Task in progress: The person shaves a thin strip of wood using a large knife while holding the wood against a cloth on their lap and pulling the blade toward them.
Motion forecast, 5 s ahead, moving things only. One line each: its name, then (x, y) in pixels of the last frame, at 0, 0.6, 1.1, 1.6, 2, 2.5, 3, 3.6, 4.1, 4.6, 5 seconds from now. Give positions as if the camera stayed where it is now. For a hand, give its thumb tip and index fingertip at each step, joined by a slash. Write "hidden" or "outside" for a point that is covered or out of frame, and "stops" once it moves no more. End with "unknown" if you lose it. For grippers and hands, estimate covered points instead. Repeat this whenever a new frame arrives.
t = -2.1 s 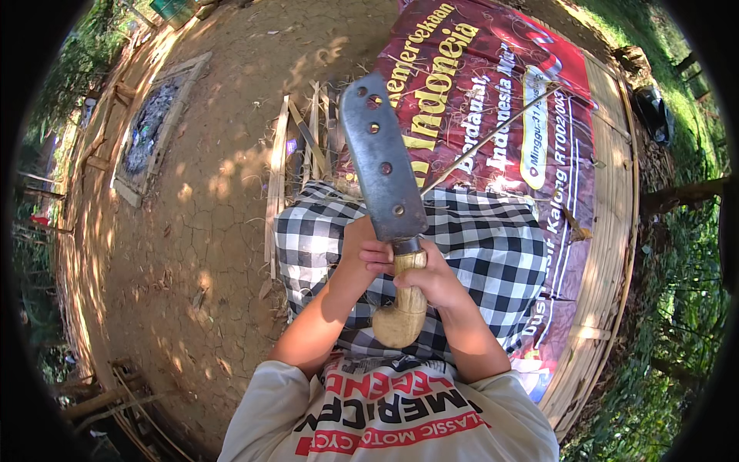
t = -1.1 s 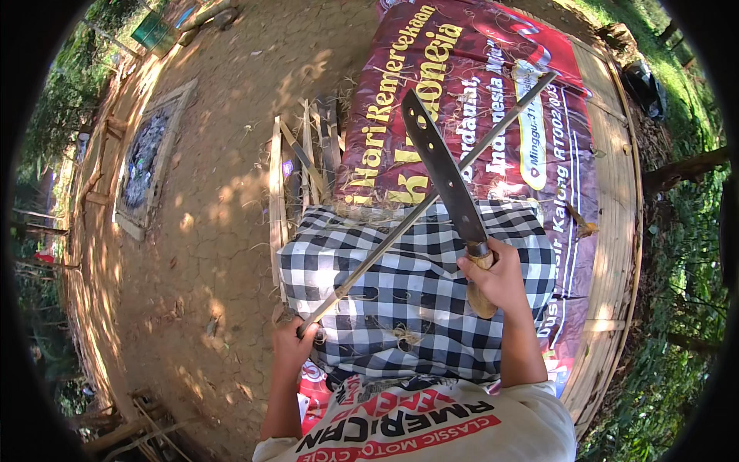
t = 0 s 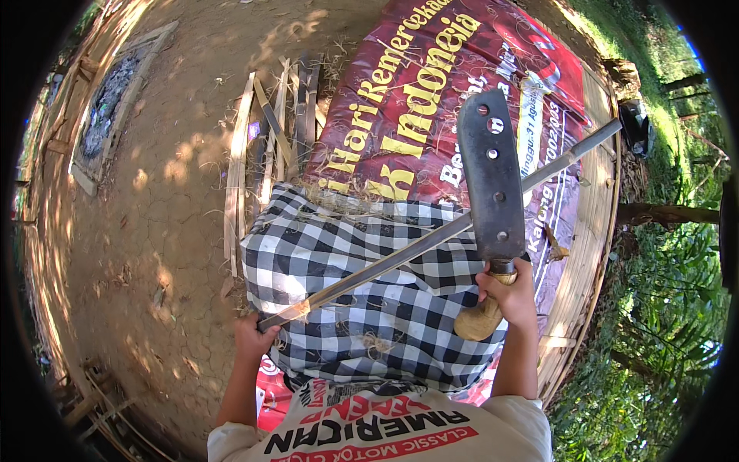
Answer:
large knife with wooden handle: (498, 214) (473, 209) (455, 221) (338, 266) (354, 244) (534, 150) (515, 159) (573, 158) (364, 212) (439, 153) (381, 184)
long thin wood strip: (445, 232) (433, 224) (421, 223) (416, 201) (396, 199) (409, 185) (417, 165) (410, 168) (390, 169) (390, 179) (398, 166)
left hand: (281, 327)/(259, 327) (284, 327)/(263, 325) (279, 334)/(269, 336) (281, 330)/(273, 333) (284, 331)/(272, 336) (286, 328)/(275, 331) (279, 329)/(273, 330) (275, 328)/(270, 337) (278, 324)/(272, 331) stops
right hand: (480, 274)/(490, 269) (459, 279)/(466, 274) (455, 280)/(463, 277) (395, 298)/(396, 269) (408, 261)/(415, 254) (528, 198)/(531, 198) (513, 212)/(521, 212) (536, 211)/(541, 213) (414, 235)/(418, 223) (468, 194)/(475, 190) (429, 219)/(432, 210)

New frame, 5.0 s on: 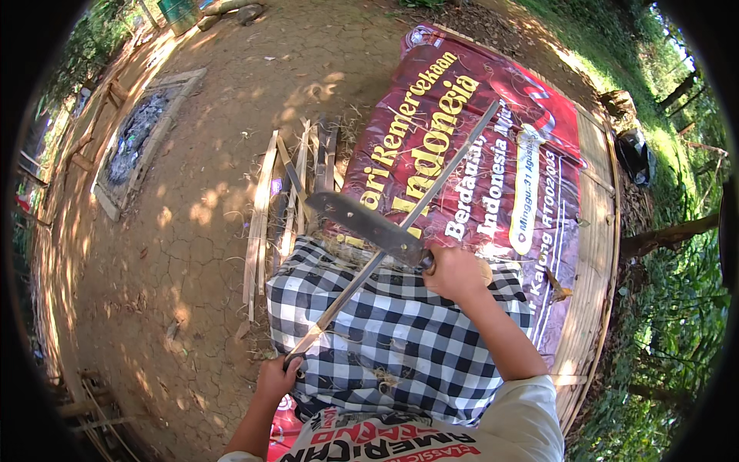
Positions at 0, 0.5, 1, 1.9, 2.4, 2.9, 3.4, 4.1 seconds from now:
large knife with wooden handle: (390, 238) (392, 237) (455, 190) (527, 191) (548, 209) (487, 214) (427, 248) (477, 245)
long thin wood strip: (406, 223) (397, 236) (404, 238) (417, 244) (413, 225) (405, 225) (404, 245) (433, 266)
right hand: (432, 267)/(435, 259) (435, 255)/(437, 246) (485, 222)/(489, 221) (540, 226)/(547, 227) (534, 247)/(542, 245) (489, 262)/(490, 254) (435, 281)/(435, 285) (467, 292)/(472, 283)

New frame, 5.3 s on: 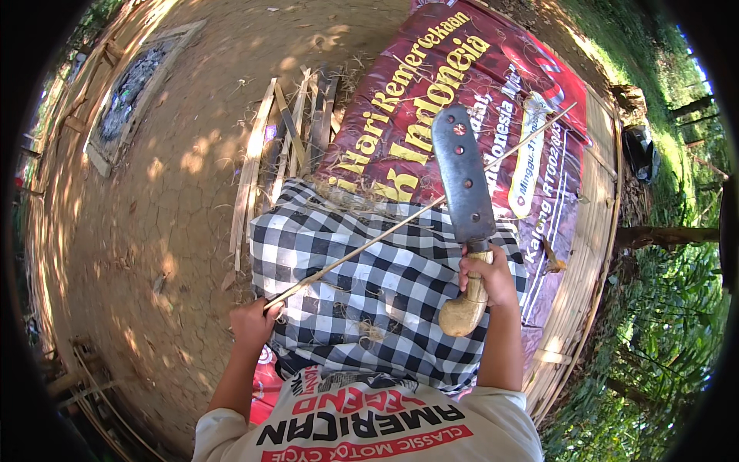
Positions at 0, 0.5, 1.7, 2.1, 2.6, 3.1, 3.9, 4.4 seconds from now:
large knife with wooden handle: (471, 213) (478, 214) (413, 256) (431, 240) (413, 250) (405, 261) (391, 272) (405, 260)
right hand: (459, 263)/(461, 254) (458, 264)/(460, 254) (414, 308)/(415, 297) (420, 298)/(422, 290) (414, 301)/(414, 296) (413, 319)/(411, 309) (398, 328)/(398, 322) (412, 318)/(410, 308)

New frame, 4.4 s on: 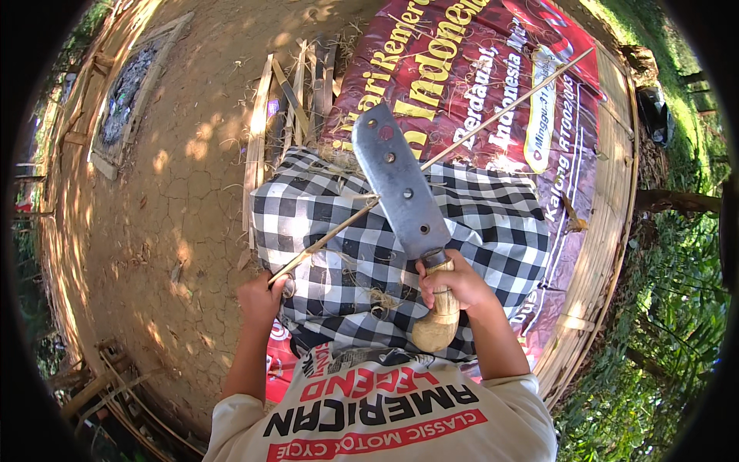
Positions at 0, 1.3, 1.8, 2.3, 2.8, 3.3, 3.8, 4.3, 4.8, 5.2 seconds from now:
large knife with wooden handle: (416, 219) (383, 236) (379, 235) (401, 215) (365, 235) (352, 241) (372, 226) (357, 245) (372, 225) (352, 248)
long thin wood strip: (427, 165) (429, 172) (424, 174) (418, 159) (403, 156) (391, 153) (385, 157) (387, 162) stops
right hand: (426, 283)/(424, 271) (399, 289)/(399, 280) (400, 296)/(393, 286) (394, 277)/(395, 265) (396, 293)/(386, 285) (377, 296)/(372, 288) (383, 286)/(381, 276) (385, 297)/(380, 292) (383, 286)/(381, 277) (384, 301)/(376, 293)

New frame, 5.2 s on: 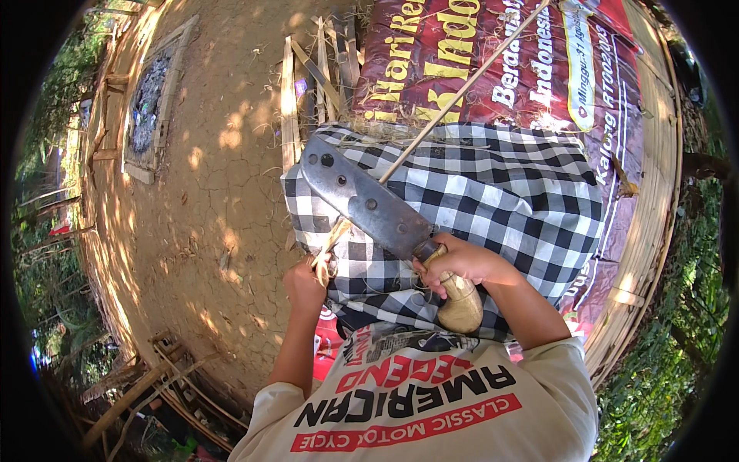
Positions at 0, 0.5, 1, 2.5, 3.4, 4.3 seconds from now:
large knife with wooden handle: (393, 224) (394, 221) (408, 211) (500, 163) (506, 136) (509, 113)
long thin wood strip: (425, 131) (429, 126) (430, 127) (439, 160) (459, 126) (466, 130)
left hand: (327, 257)/(320, 260) (328, 256)/(321, 261) (328, 254)/(322, 259) (316, 238)/(309, 252) stops
right hand: (428, 278)/(421, 270) (427, 275)/(423, 269) (430, 271)/(429, 267) (484, 223)/(490, 220) (484, 197)/(496, 196) (489, 182)/(497, 176)

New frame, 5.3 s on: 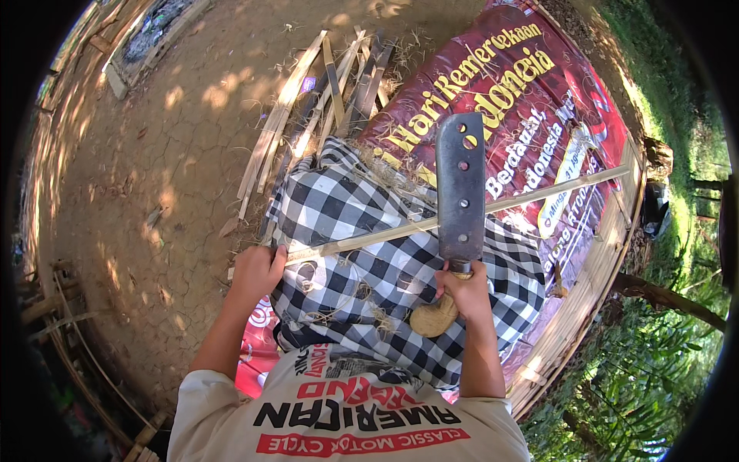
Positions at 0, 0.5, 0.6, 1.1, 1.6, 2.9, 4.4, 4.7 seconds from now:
large knife with wooden handle: (461, 224) (462, 218) (468, 220) (430, 229) (432, 228) (428, 227) (403, 252) (432, 223)
long thin wood strip: (432, 223) (432, 212) (436, 208) (433, 209) (439, 203) (420, 200) stops
left hand: (283, 248)/(273, 265) (285, 248)/(275, 266) (284, 249)/(275, 267) (283, 249)/(274, 267) (284, 249)/(275, 266) (296, 252)/(286, 272) stops
right hand: (439, 272)/(445, 270) (437, 271)/(445, 265) (433, 270)/(441, 265) (417, 280)/(424, 273) (418, 280)/(425, 272) (417, 281)/(420, 275) (408, 306)/(409, 294) (415, 280)/(418, 271)

